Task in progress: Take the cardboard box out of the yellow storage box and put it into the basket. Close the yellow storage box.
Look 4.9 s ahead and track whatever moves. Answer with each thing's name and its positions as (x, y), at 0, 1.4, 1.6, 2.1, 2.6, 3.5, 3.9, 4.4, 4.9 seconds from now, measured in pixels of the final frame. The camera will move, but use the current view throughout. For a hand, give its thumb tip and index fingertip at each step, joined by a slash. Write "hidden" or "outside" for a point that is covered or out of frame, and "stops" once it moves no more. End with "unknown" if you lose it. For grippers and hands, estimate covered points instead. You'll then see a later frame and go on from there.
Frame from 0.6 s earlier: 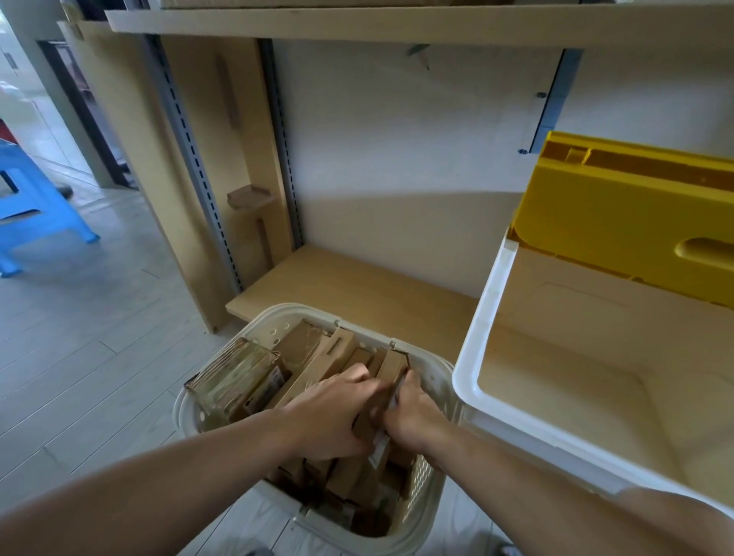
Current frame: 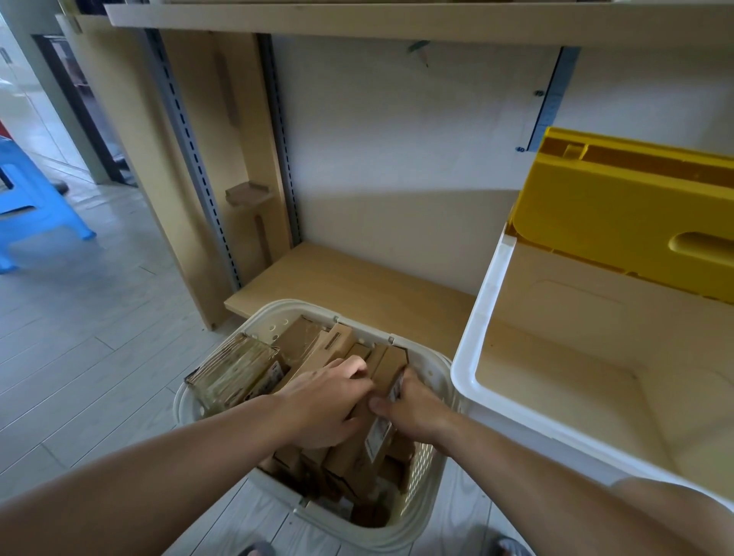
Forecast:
yellow folding storage box lid: (640, 216) (640, 216) (640, 216) (640, 216) (640, 216) outside outside (727, 396) (673, 393)
left hand: (363, 414)/(369, 396) (378, 259)/(388, 222) (453, 267)/(459, 228) (586, 272)/(594, 244) (541, 257)/(559, 234) (499, 286)/(478, 296) (475, 283)/(487, 323) (484, 245)/(545, 276) (521, 314)/(509, 292)
right hand: (371, 397)/(397, 364) (448, 317)/(468, 243) (478, 294)/(508, 226) (687, 301)/(696, 283) outside/(731, 294) outside outside outside/(697, 517) (678, 466)/(613, 501)

